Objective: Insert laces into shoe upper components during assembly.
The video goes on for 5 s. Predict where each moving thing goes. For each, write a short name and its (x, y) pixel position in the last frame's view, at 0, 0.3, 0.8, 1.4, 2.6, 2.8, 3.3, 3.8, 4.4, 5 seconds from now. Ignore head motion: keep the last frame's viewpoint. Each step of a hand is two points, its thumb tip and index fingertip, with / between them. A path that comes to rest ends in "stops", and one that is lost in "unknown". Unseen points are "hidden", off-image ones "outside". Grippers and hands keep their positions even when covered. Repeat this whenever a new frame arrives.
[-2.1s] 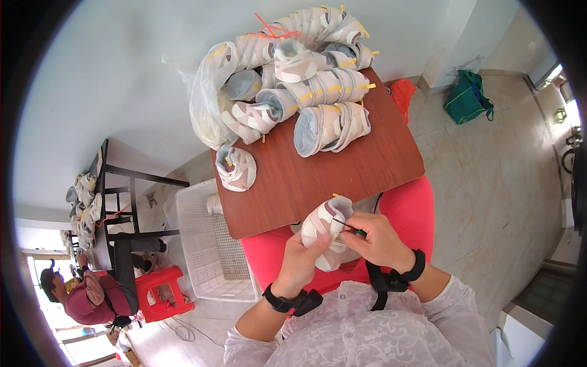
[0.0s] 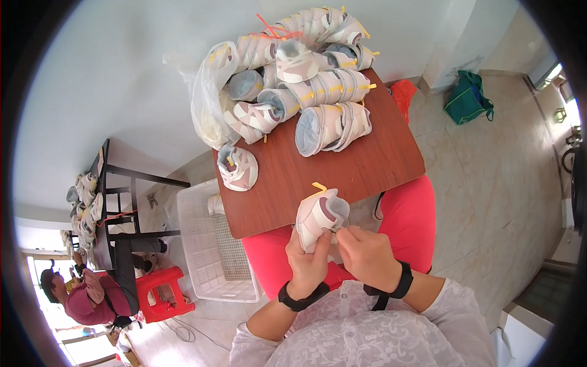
white and pink shoe upper: (320, 218) (323, 218) (323, 217) (322, 217) (328, 236) (327, 238) (325, 234) (314, 221) (311, 221) (310, 218)
white shoelace: hidden hidden hidden hidden (335, 246) (334, 248) (332, 245) (328, 232) stops
left hand: (326, 235)/(322, 222) (328, 234)/(326, 221) (324, 232)/(328, 221) (324, 231)/(328, 222) (320, 231)/(326, 219) (320, 233)/(327, 221) (321, 229)/(326, 216) (315, 224)/(313, 213) (316, 228)/(312, 216) (317, 230)/(313, 217)
right hand: (341, 239)/(346, 241) (340, 241)/(345, 239) (337, 235)/(338, 235) (332, 236)/(331, 234) (334, 233)/(335, 227) (334, 233)/(336, 229) (336, 229)/(342, 223) (341, 235)/(346, 232) (340, 233)/(344, 230) (338, 231)/(341, 229)

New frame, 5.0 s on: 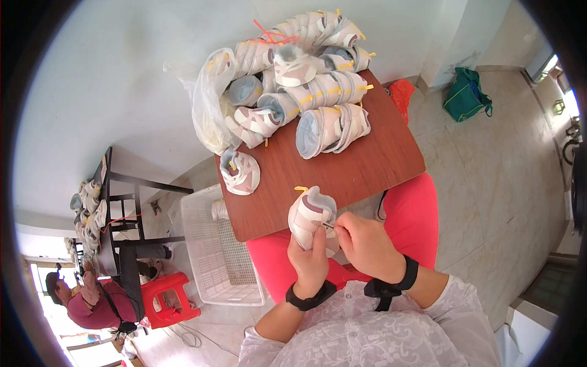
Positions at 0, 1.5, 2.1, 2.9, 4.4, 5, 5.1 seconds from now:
white and pink shoe upper: (312, 218) (331, 228) (328, 226) (329, 226) (316, 223) (324, 227) (321, 226)
green-handled lacing tool: (331, 227) (349, 214) (377, 219) (377, 219) (373, 222) (366, 221) (364, 222)
white shoelace: (328, 230) (338, 239) (346, 231) (343, 234) (333, 231) (335, 236) (334, 236)
left hand: (319, 230)/(315, 218) (327, 228)/(329, 215) (316, 236)/(316, 217) (315, 238)/(319, 217) (309, 238)/(307, 215) (314, 241)/(318, 219) (313, 239)/(317, 217)
right hand: (340, 230)/(343, 228) (343, 220)/(348, 215) (358, 218)/(355, 213) (352, 229)/(355, 223) (358, 229)/(359, 224) stops

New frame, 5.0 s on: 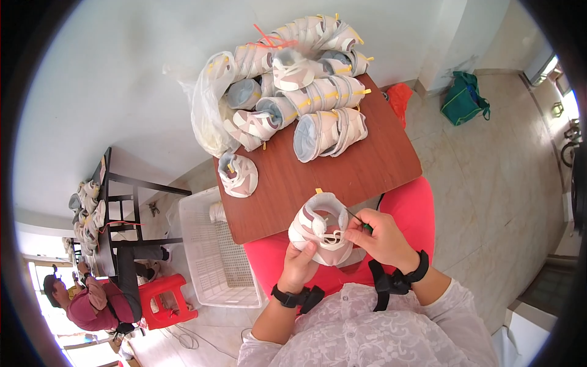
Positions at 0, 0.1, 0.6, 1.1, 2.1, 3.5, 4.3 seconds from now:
white and pink shoe upper: (321, 229) (318, 228) (324, 229) (335, 226) (341, 217) (342, 224) (337, 228)
green-handled lacing tool: (362, 224) (361, 226) (358, 226) (368, 219) (378, 230) (358, 242) (355, 241)
white shoelace: (332, 239) (331, 238) (332, 237) (341, 239) (345, 230) (333, 241) (330, 239)
left hand: (311, 243)/(315, 221) (310, 242)/(314, 220) (315, 240)/(316, 220) (320, 237)/(315, 218) (344, 238)/(341, 229) (345, 243)/(343, 237) (336, 241)/(336, 237)
right hand: (349, 232)/(353, 231) (350, 232)/(356, 231) (345, 236)/(348, 220) (360, 218)/(348, 213) (361, 234)/(364, 226) (356, 240)/(358, 237) (361, 243)/(361, 237)

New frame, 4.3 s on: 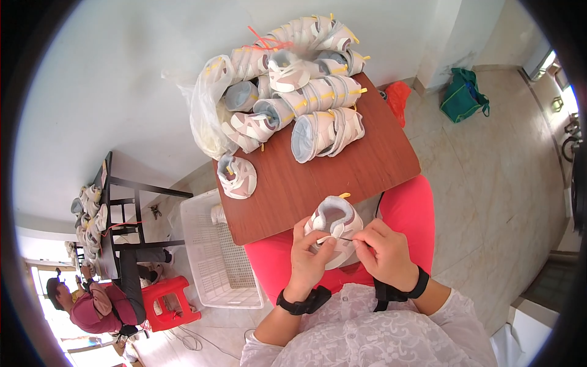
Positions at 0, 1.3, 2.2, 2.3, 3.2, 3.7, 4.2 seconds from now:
white and pink shoe upper: (335, 228) (336, 214) (336, 213) (336, 212) (334, 215) (330, 213) (325, 215)
green-handled lacing tool: (352, 240) (344, 233) (343, 229) (344, 229) hidden hidden (364, 225)
white shoelace: (328, 239) (328, 234) (328, 230) (328, 230) (335, 234) (333, 224) (330, 214)
left hand: (334, 241)/(334, 237) (335, 231)/(330, 224) (334, 229)/(330, 222) (335, 230)/(331, 220) (336, 233)/(337, 224) (329, 230)/(331, 220) (324, 249)/(281, 214)
right hand: (358, 243)/(358, 237) (350, 243)/(352, 239) (351, 239)/(352, 234) (348, 238)/(350, 232) (346, 230)/(344, 227) (354, 226)/(357, 215) (353, 227)/(358, 220)

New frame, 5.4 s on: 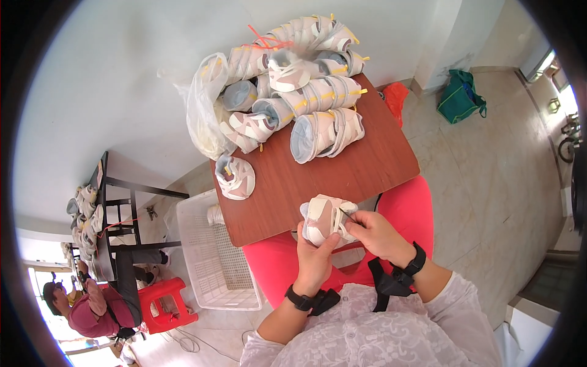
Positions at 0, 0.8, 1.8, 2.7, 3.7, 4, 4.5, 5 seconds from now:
white and pink shoe upper: (327, 220) (316, 218) (339, 226) (336, 216) (342, 237) (337, 230) (339, 220) (336, 215)
green-handled lacing tool: (351, 218) (355, 230) (351, 213) (374, 226) (377, 218) (375, 221) (377, 222) (369, 226)
white shoelace: (338, 221) (322, 218) (340, 234) (346, 233) (341, 240) (335, 236) (335, 227) (338, 220)
left hand: (336, 234)/(317, 217) (313, 229)/(307, 206) (334, 250)/(330, 218) (326, 241)/(316, 221) (319, 256)/(320, 244) (322, 250)/(318, 241) (314, 236)/(310, 234) (326, 232)/(327, 225)
right hand: (345, 227)/(343, 230) (342, 242)/(344, 230) (364, 219)/(353, 214) (355, 234)/(357, 205) (357, 231)/(348, 214) (357, 226)/(357, 202) (360, 222)/(361, 202) (351, 227)/(347, 211)

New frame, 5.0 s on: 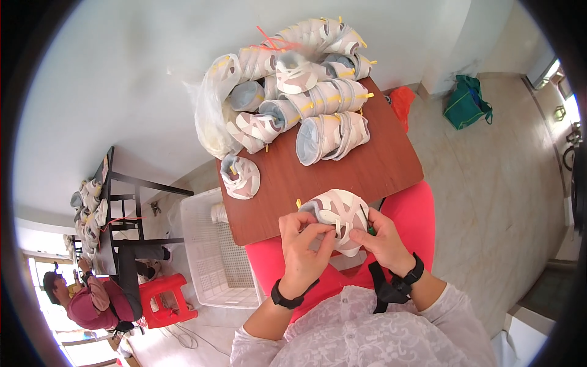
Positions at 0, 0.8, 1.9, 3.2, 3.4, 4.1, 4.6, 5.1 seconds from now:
white and pink shoe upper: (338, 218) (341, 226) (351, 225) (353, 205) (357, 207) (364, 233) (357, 223) (345, 230)
white shoelace: (340, 223) (341, 231) (351, 232) (367, 214) (362, 217) (354, 248) (356, 216) (350, 224)
left hand: (328, 235)/(329, 228) (337, 238)/(334, 235) (323, 236)/(322, 218) (329, 259)/(337, 253) (332, 243)/(333, 238) (343, 256)/(344, 251) (335, 252)/(338, 251) (331, 256)/(332, 259)
right hand: (352, 231)/(349, 214) (347, 239)/(342, 231) (365, 237)/(354, 224) (358, 239)/(352, 230) (362, 238)/(357, 233) (364, 250)/(360, 250) (364, 250)/(357, 242) (356, 264)/(351, 262)

